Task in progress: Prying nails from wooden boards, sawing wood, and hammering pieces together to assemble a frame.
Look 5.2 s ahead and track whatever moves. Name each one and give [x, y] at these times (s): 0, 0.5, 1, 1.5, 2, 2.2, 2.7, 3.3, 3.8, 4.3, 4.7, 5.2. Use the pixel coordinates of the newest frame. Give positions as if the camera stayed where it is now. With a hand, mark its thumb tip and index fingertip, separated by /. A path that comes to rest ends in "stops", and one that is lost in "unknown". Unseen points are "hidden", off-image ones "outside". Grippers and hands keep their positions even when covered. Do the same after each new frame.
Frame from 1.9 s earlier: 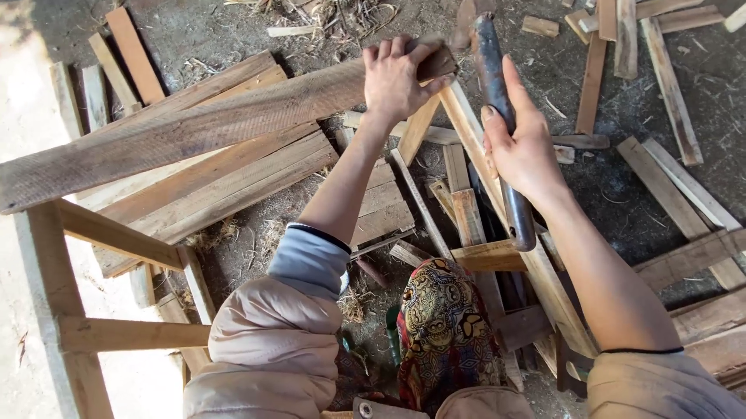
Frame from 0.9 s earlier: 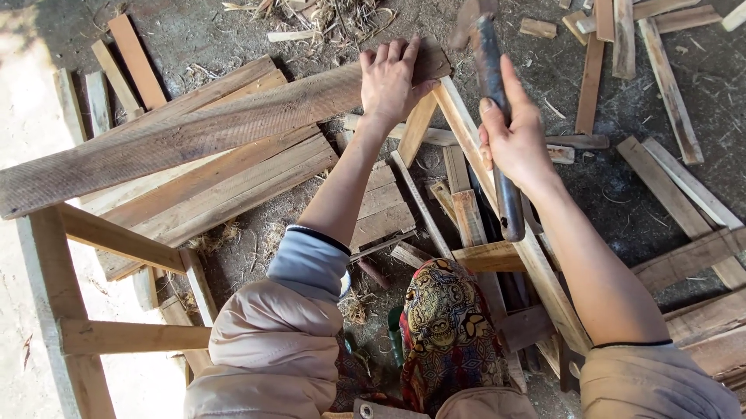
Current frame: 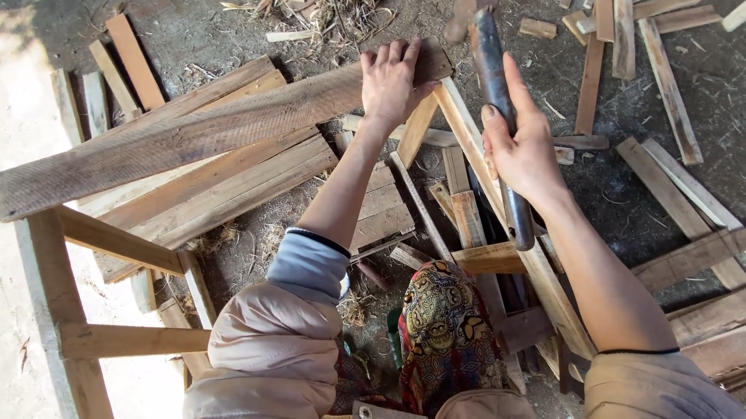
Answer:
claw hammer with metal handle: [498, 116] [495, 119] [498, 144] [492, 149] [485, 146] [489, 149] [490, 151] [496, 151] [492, 153] [487, 152] [487, 157] [494, 161]
long weathered brown plank: [224, 127] [225, 126] [221, 125] [229, 123] [221, 116] [218, 116] [218, 113] [227, 109] [222, 109] [217, 109] [223, 118] [227, 119]
left hand: [436, 87]/[413, 34] [424, 85]/[413, 33] [414, 93]/[414, 31] [300, 129]/[270, 67] [232, 128]/[205, 94] [235, 125]/[206, 94] [251, 132]/[207, 87] [242, 137]/[215, 87] [223, 121]/[213, 86] [270, 130]/[239, 63] [357, 104]/[317, 58] [371, 97]/[347, 58]
right hand: [485, 119]/[510, 53] [481, 122]/[506, 58] [487, 147]/[502, 91] [487, 148]/[498, 92] [480, 148]/[496, 91] [478, 153]/[501, 98] [479, 153]/[505, 96] [487, 141]/[508, 96] [482, 145]/[507, 100] [478, 143]/[501, 100] [481, 149]/[500, 107] [488, 148]/[504, 111]

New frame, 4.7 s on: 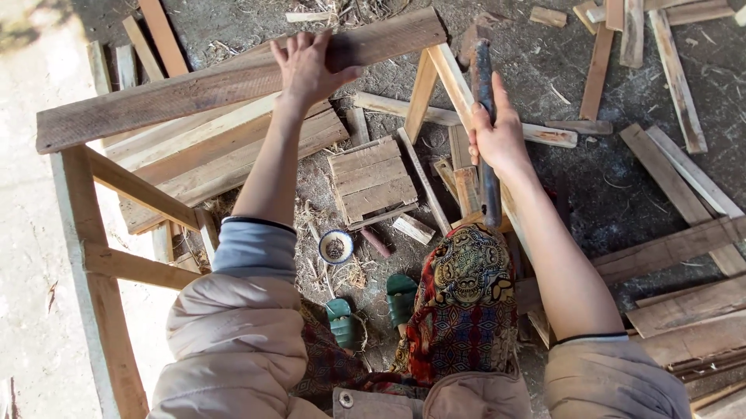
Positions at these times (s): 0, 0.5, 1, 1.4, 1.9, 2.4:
left hand: [367, 73]/[331, 29] [380, 66]/[359, 28] [379, 69]/[356, 31] [370, 70]/[353, 32] stops

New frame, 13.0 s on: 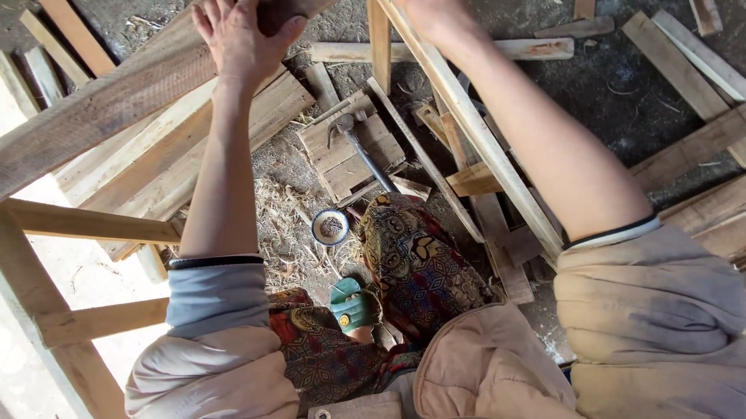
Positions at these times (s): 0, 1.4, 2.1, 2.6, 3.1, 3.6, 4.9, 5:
long weathered brown plank: [134, 91] hidden [168, 92] [157, 95] [153, 97] [141, 97] [138, 103] [137, 102]
pale wooden frame with crossbars: [472, 126] [477, 140] [470, 139] [470, 132] [462, 140] [455, 143] [457, 149] [457, 149]
right hand: outside/[395, 9] [404, 13]/[400, 3] [398, 20]/[395, 12] outside outside outside outside outside

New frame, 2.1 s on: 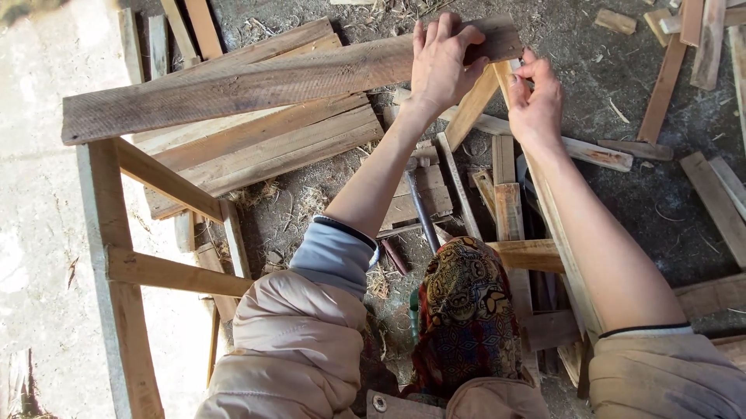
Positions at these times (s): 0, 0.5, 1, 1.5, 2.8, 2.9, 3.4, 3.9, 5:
long weathered brown plank: [294, 79] [283, 78] [282, 80] [274, 77] stops
pale wooden frame with crossbars: [545, 207] [547, 201] [536, 205] [527, 206] stops
small metal nail: hidden [523, 50] [504, 46] [495, 49] [494, 44] [492, 43] [482, 35] hidden hidden
left hand: [479, 62]/[477, 38] [471, 57]/[477, 48] [484, 62]/[483, 51] [489, 62]/[488, 43] [491, 49]/[487, 40] [490, 46]/[486, 38] [484, 40]/[484, 36] [480, 35]/[483, 34] [481, 26]/[484, 22]
right hand: [516, 84]/[517, 77] [526, 59]/[527, 54] [512, 46]/[517, 38] [506, 46]/[513, 37] [500, 48]/[506, 37] [499, 49]/[503, 40] [503, 61]/[498, 39] [494, 61]/[493, 46] [490, 63]/[495, 37]

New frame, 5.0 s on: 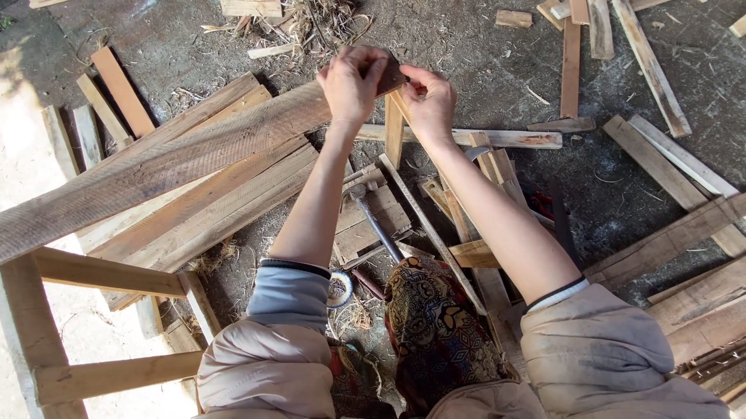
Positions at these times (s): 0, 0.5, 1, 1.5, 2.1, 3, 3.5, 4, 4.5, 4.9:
pale wooden frame with crossbars: [471, 219] [470, 222] [468, 222] [468, 222] [476, 224] [476, 225] [474, 225] [486, 228] stops
right hand: [402, 91]/[400, 69] [404, 92]/[400, 69] [406, 94]/[400, 68] [408, 90]/[405, 68] [411, 90]/[406, 69] [415, 94]/[408, 70] [418, 93]/[408, 63] [377, 208]/[373, 206] [377, 262]/[387, 250] [374, 244]/[381, 245]

